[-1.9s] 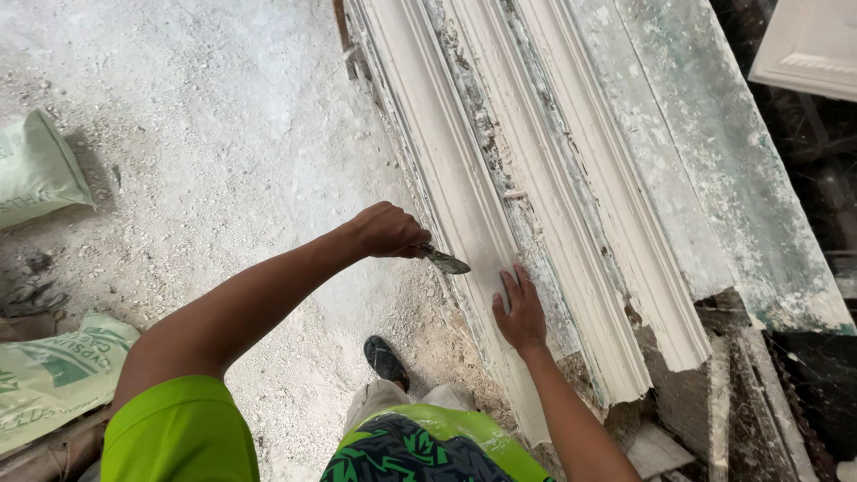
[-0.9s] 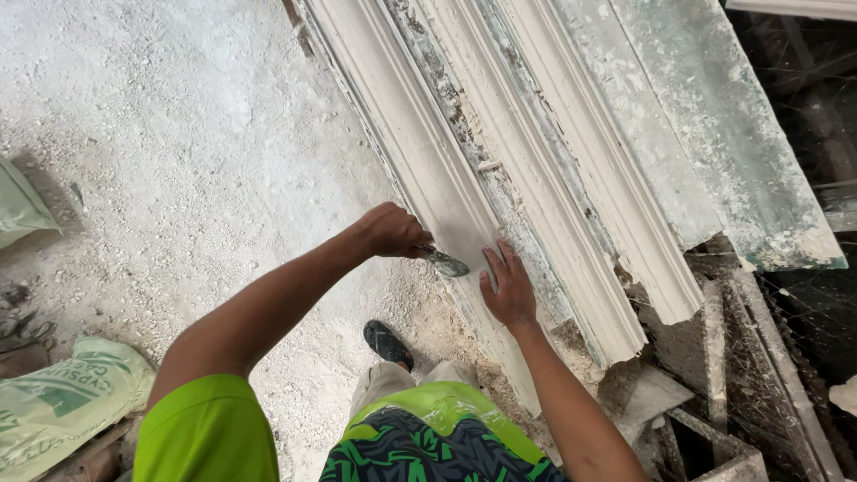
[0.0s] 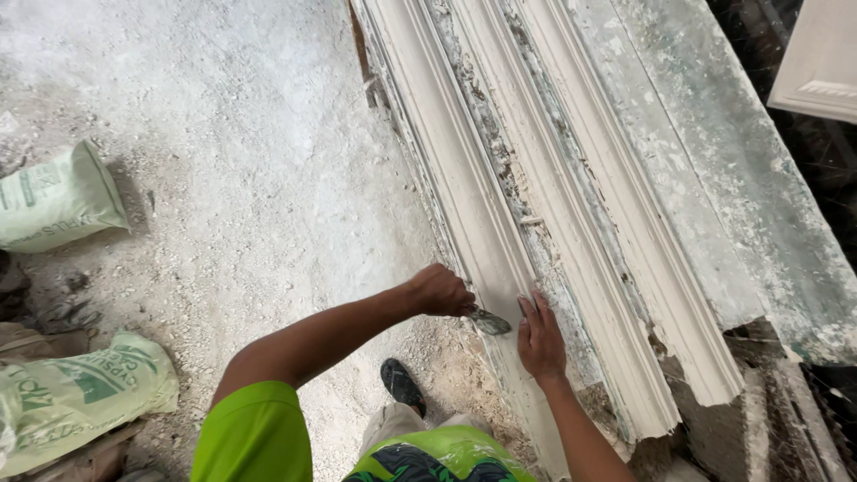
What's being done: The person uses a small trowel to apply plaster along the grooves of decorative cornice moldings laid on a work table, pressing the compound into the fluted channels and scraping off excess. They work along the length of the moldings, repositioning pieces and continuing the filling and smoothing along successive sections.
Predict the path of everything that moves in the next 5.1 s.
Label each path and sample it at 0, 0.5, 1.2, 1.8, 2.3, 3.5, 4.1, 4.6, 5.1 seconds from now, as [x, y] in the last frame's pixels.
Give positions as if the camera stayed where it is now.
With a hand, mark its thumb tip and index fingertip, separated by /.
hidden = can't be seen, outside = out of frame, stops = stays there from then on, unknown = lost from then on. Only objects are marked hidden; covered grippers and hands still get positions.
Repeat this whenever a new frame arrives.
small plaster-covered trowel: [485, 320] [481, 320] [483, 336] [477, 335] [499, 355] [480, 333] [492, 359] [510, 387] [498, 369]
left hand: [469, 309]/[454, 300] [471, 317]/[453, 309] [471, 331]/[456, 324] [461, 329]/[444, 316] [486, 347]/[466, 325] [468, 339]/[459, 324] [484, 362]/[464, 343] [486, 370]/[477, 353] [477, 369]/[473, 355]
right hand: [525, 321]/[522, 298] [526, 321]/[523, 299] [528, 326]/[523, 306] [560, 370]/[560, 346] [555, 447]/[587, 427] [554, 447]/[583, 428] [553, 445]/[584, 426] [553, 442]/[583, 422] [551, 439]/[579, 420]

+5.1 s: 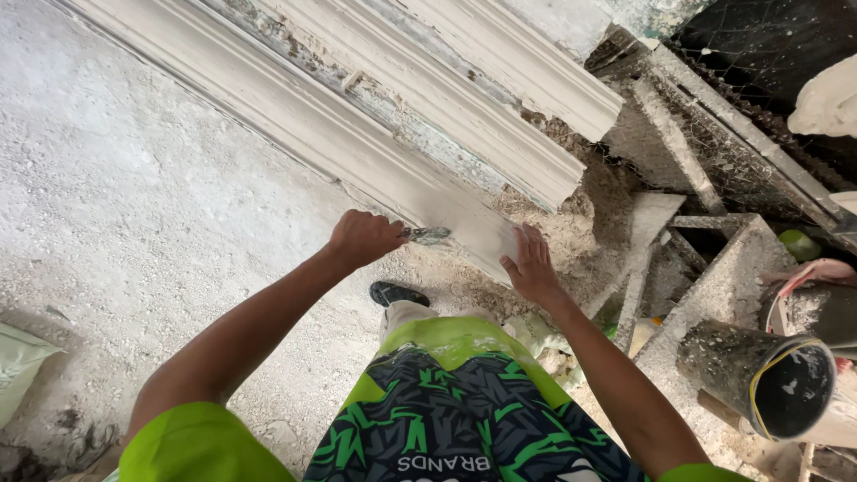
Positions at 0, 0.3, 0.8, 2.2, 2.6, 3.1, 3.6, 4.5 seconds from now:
small plaster-covered trowel: [423, 234] [433, 243] [465, 267] [504, 296] [388, 248] [406, 230] [377, 207] [350, 182]
left hand: [405, 247]/[395, 238] [416, 254]/[407, 244] [429, 269]/[422, 265] [483, 298]/[473, 294] [389, 287]/[379, 259] [438, 269]/[405, 244] [413, 248]/[384, 224] [388, 218]/[356, 200]
right hand: [501, 256]/[515, 226] [501, 254]/[514, 224] [510, 247]/[513, 224] [513, 242]/[511, 217] [490, 238]/[500, 210] [441, 215]/[437, 184] stops

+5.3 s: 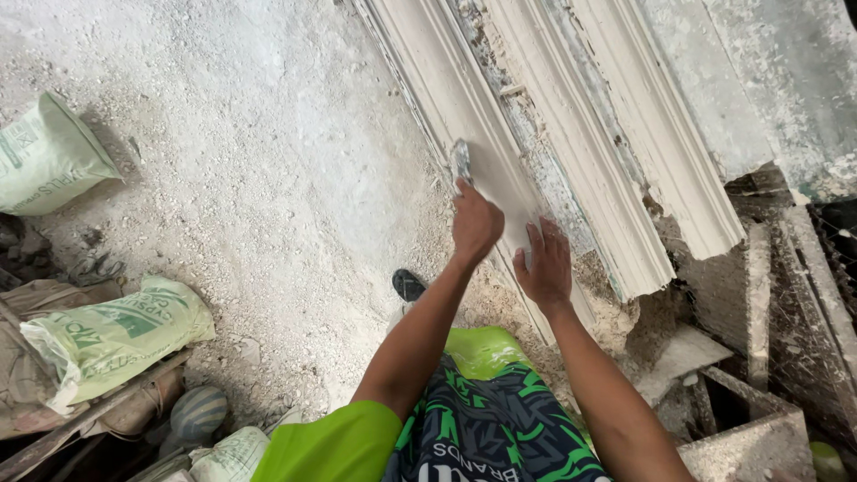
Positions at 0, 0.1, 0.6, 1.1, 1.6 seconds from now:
small plaster-covered trowel: [462, 165] [454, 150] [444, 134] [457, 153] [444, 127]
left hand: [480, 199]/[451, 178] [479, 189]/[447, 166] [465, 167]/[440, 147] [478, 198]/[459, 168] [472, 162]/[446, 137]
right hand: [520, 252]/[532, 224] [521, 253]/[532, 225] [521, 253]/[532, 225] [521, 253]/[533, 225] [476, 193]/[488, 157]

